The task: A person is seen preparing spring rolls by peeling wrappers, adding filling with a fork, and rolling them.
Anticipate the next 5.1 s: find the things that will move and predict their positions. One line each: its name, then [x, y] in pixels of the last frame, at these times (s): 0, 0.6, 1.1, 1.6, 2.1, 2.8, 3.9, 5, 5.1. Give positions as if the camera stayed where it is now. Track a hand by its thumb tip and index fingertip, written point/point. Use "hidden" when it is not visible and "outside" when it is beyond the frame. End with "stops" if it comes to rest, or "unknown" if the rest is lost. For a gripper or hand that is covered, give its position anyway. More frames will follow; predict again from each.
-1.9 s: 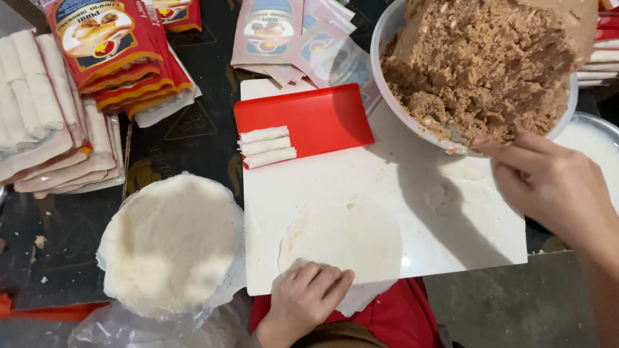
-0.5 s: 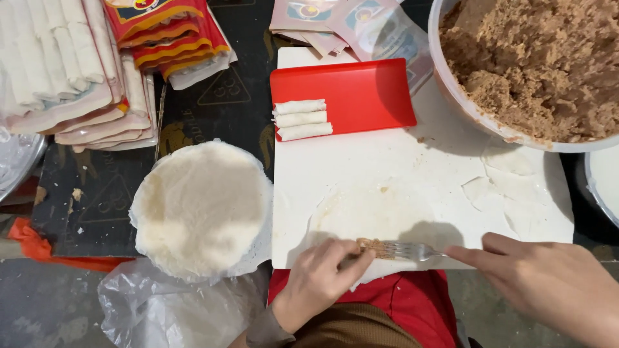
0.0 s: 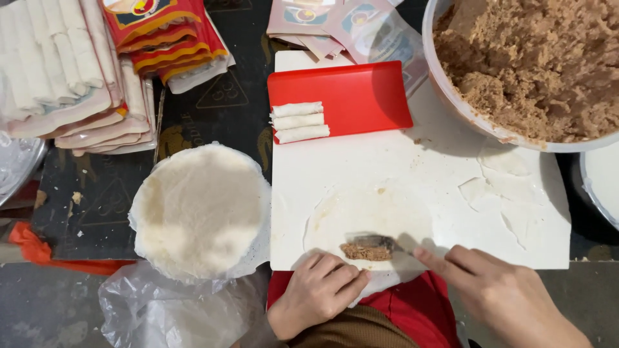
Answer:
metal fork: [401, 247] [547, 124] [543, 146] stops
thin spring roll wrapper: [368, 232] [378, 211] [366, 225] [370, 228] [368, 223] [378, 220] [369, 215] [370, 178] [368, 177]
left hand: [366, 268]/[362, 276] [366, 212]/[367, 200] [385, 266]/[373, 239] [360, 250]/[366, 250] [325, 248]/[314, 243] [370, 245]/[376, 242] [352, 229]/[350, 222] [346, 180]/[354, 172] [342, 176]/[350, 169]
right hand: [476, 279]/[422, 247] [583, 145]/[558, 133] [467, 152]/[448, 144] [386, 261]/[385, 242] [378, 251]/[349, 235] [409, 254]/[392, 236] [388, 236]/[388, 220] [399, 184]/[385, 172] [399, 180]/[384, 165]

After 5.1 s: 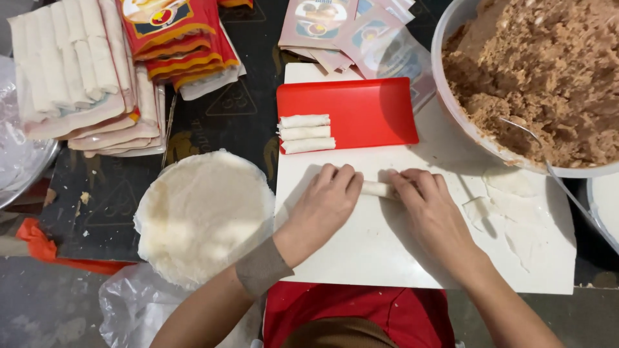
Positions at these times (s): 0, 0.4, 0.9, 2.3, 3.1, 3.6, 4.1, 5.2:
thin spring roll wrapper: [375, 189] [359, 157] [300, 110] stops
thin spring roll wrapper: hidden hidden hidden [431, 211] [409, 245] [395, 235] [380, 253] [377, 258]
left hand: [349, 186]/[357, 180] [339, 163]/[342, 149] [270, 105]/[263, 96] [381, 218]/[377, 207] [390, 216]/[392, 186] [393, 276]/[404, 272] [377, 288]/[383, 291] [377, 281]/[385, 285]
right hand: [405, 194]/[392, 178] [390, 167]/[389, 159] [329, 127]/[310, 111] [465, 228]/[478, 198] [494, 270]/[505, 237] [611, 249]/outside [398, 270]/[383, 217] [435, 213]/[447, 185]

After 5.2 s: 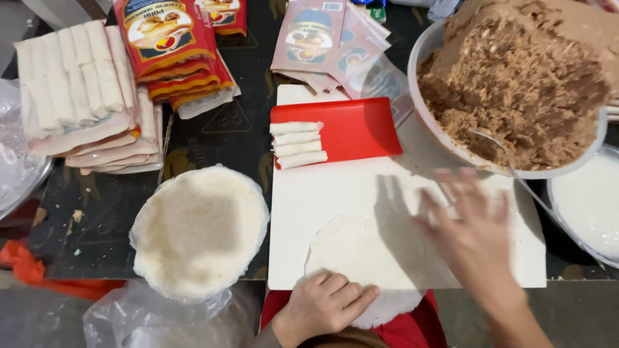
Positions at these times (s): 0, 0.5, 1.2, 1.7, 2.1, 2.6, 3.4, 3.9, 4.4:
metal fork: [515, 173] [512, 134] [505, 170] [432, 281] [410, 279] [405, 272] [415, 280] [526, 173] [515, 178]
portion of brown filling: hidden hidden [463, 141] [367, 275] [364, 277] [367, 278] [369, 281] hidden hidden
left hand: [368, 284]/[376, 288] [366, 280]/[369, 284] [362, 277]/[366, 286] [359, 273]/[361, 276] [357, 280]/[352, 266] [362, 294]/[367, 299] [363, 293]/[361, 300] [360, 256]/[366, 257] [358, 278]/[364, 274]
right hand: [416, 219]/[425, 192] [548, 168]/[525, 139] [529, 180]/[508, 162] [480, 303]/[444, 277] [469, 291]/[426, 273] [472, 299]/[418, 271] [481, 308]/[433, 280] [547, 198]/[545, 192] [384, 285]/[381, 272]

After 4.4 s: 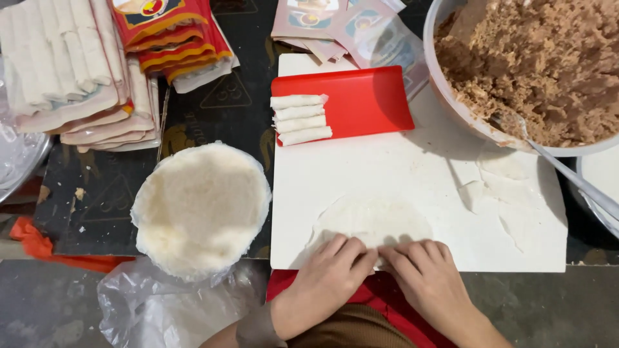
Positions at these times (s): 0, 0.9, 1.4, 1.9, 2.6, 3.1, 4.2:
thin spring roll wrapper: [372, 232] [382, 228] [374, 226] [373, 218] [374, 207] [373, 191] [291, 93]
left hand: [364, 257]/[369, 253] [365, 252]/[372, 247] [364, 255]/[372, 243] [362, 226]/[359, 236] [349, 209]/[357, 206] [350, 197]/[357, 189] [252, 88]/[256, 84]
right hand: [391, 264]/[388, 251] [397, 265]/[395, 249] [400, 269]/[382, 250] [399, 240]/[390, 218] [395, 211]/[384, 202] [398, 197]/[382, 185] [337, 117]/[328, 83]

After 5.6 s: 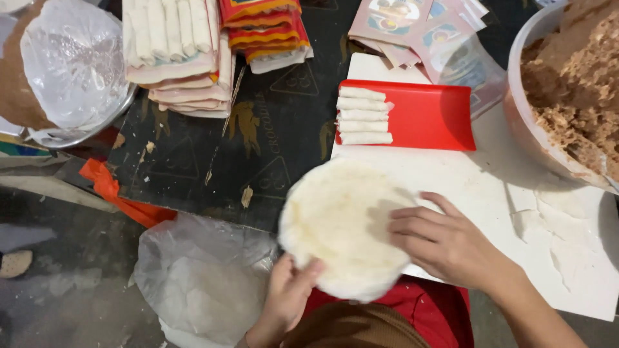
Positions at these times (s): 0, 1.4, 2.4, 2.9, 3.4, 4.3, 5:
thin spring roll wrapper: hidden hidden [406, 268] [412, 271] [405, 256] [392, 245] [455, 207]
stack of round wrappers: [348, 228] [405, 236] [390, 258] [384, 261] [377, 254] [322, 211] [277, 176]
left hand: [319, 263]/[317, 239] [371, 261]/[364, 219] [355, 255]/[356, 250] [362, 249]/[376, 230] [362, 239]/[369, 231] [281, 180]/[282, 182] [407, 200]/[414, 194]
right hand: [402, 251]/[390, 240] [376, 277]/[388, 238] [413, 244]/[407, 235] [427, 232]/[425, 230] [420, 231]/[424, 229] [405, 216]/[431, 235] [491, 227]/[498, 220]

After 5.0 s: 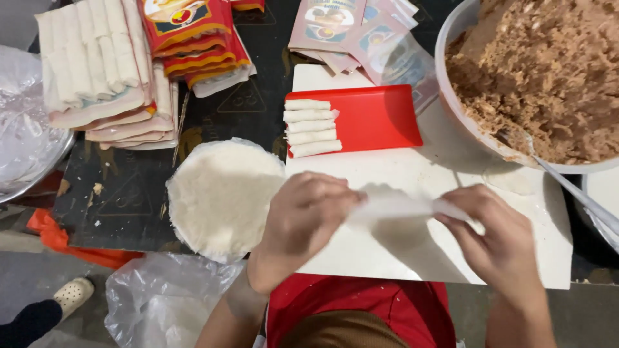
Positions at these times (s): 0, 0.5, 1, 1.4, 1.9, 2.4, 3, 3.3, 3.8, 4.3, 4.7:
metal fork: [546, 166] [546, 166] [546, 166] [546, 166] [546, 166] [546, 166] [553, 157] [603, 147] [564, 152] [496, 192] [415, 264]
thin spring roll wrapper: [399, 207] [387, 230] [371, 242] [365, 243] [363, 239] [362, 240] [368, 242] stops
portion of brown filling: hidden hidden hidden hidden hidden hidden hidden hidden hidden [455, 182] [367, 258]
left hand: [352, 207]/[356, 201] [371, 267]/[375, 263] [361, 266]/[376, 270] [371, 269]/[370, 274] [372, 270]/[366, 277] [371, 265]/[364, 277] [376, 263]/[365, 277] [377, 264]/[363, 278] [369, 263]/[374, 272] [366, 264]/[370, 268] [374, 262]/[374, 260]
right hand: [438, 219]/[444, 211] [590, 248]/[607, 242] unknown

